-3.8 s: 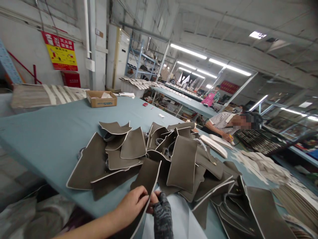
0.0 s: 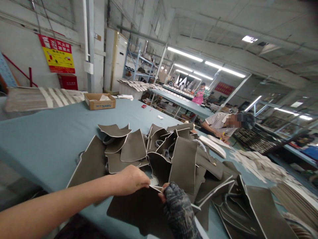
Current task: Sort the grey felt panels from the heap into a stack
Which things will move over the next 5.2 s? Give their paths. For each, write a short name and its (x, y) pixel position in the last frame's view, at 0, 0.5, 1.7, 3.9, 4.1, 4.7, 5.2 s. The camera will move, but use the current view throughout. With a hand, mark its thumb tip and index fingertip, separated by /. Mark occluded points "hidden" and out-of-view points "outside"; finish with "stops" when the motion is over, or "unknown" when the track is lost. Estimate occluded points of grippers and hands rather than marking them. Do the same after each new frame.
grey felt panel with white edging: (141, 211) (137, 210) (119, 202) (67, 118) stops
grey felt panel with white edging: (114, 130) (114, 130) (114, 130) (142, 191) (147, 197) (142, 189) (141, 190)
left hand: (147, 186)/(146, 190) (142, 187)/(143, 191) (133, 194)/(132, 197) (144, 164)/(144, 167) (150, 167)/(150, 170) (159, 189)/(152, 194) (155, 191)/(150, 197)
right hand: (164, 192)/(163, 189) (168, 195)/(164, 196) (151, 196)/(150, 196) (170, 194)/(164, 193) (168, 190)/(165, 198) (156, 188)/(157, 196) (154, 191)/(155, 199)

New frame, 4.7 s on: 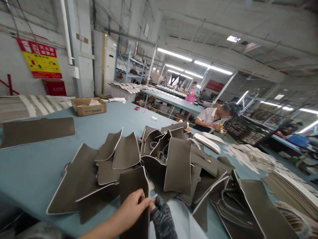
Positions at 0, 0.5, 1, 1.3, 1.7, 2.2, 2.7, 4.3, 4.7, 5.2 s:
grey felt panel with white edging: (134, 199) (132, 201) (132, 201) (129, 203) (129, 205) (131, 199) (135, 201) (139, 198) (139, 196) (132, 212)
left hand: (151, 198)/(144, 205) (146, 201)/(142, 209) (145, 206)/(139, 215) (142, 212)/(138, 217) (143, 210)/(140, 219) (140, 203)/(138, 208) (142, 200)/(137, 206) (150, 194)/(146, 202) (149, 190)/(150, 199) (139, 181)/(143, 183)
right hand: (148, 198)/(150, 206) (145, 201)/(148, 209) (145, 199)/(145, 208) (143, 206)/(143, 201) (145, 205)/(146, 200) (152, 198)/(153, 201) (154, 214)/(153, 209) (160, 190)/(158, 189) (151, 203)/(153, 195) (160, 202)/(159, 200)

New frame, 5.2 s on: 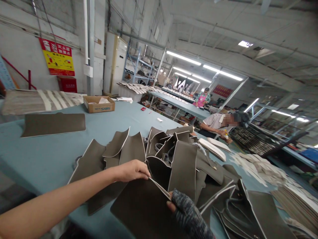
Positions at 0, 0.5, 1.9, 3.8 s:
grey felt panel with white edging: (143, 207) (144, 214) (142, 217) (46, 134)
left hand: (150, 178)/(153, 181) (145, 189)/(147, 194) (160, 198)/(159, 203) (68, 126)/(68, 124)
right hand: (169, 201)/(168, 199) (169, 194)/(168, 198) (178, 203)/(174, 202) unknown

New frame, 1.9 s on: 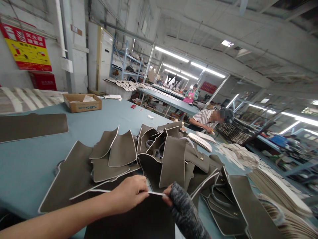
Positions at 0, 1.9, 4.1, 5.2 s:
grey felt panel with white edging: (132, 216) (18, 142) stops
grey felt panel with white edging: (104, 144) hidden (86, 151) (41, 128)
grey felt panel with white edging: (123, 150) (123, 150) (123, 150) (114, 143)
left hand: (148, 195)/(148, 200) (43, 129)/(43, 126) (59, 159)/(62, 161) unknown

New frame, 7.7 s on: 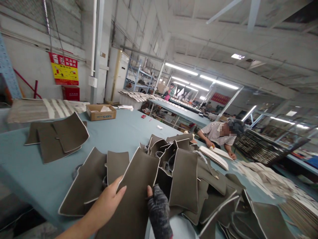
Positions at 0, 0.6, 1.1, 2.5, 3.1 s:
grey felt panel with white edging: (133, 196) (121, 188) (113, 185) (137, 219) (134, 220)
left hand: (126, 186)/(130, 177) (115, 173)/(118, 168) (105, 170)/(109, 165) (146, 229)/(146, 227) (146, 220)/(144, 225)
right hand: (149, 185)/(148, 187) (136, 188)/(136, 192) (136, 180)/(129, 187) (151, 221)/(150, 228) (146, 217)/(144, 226)

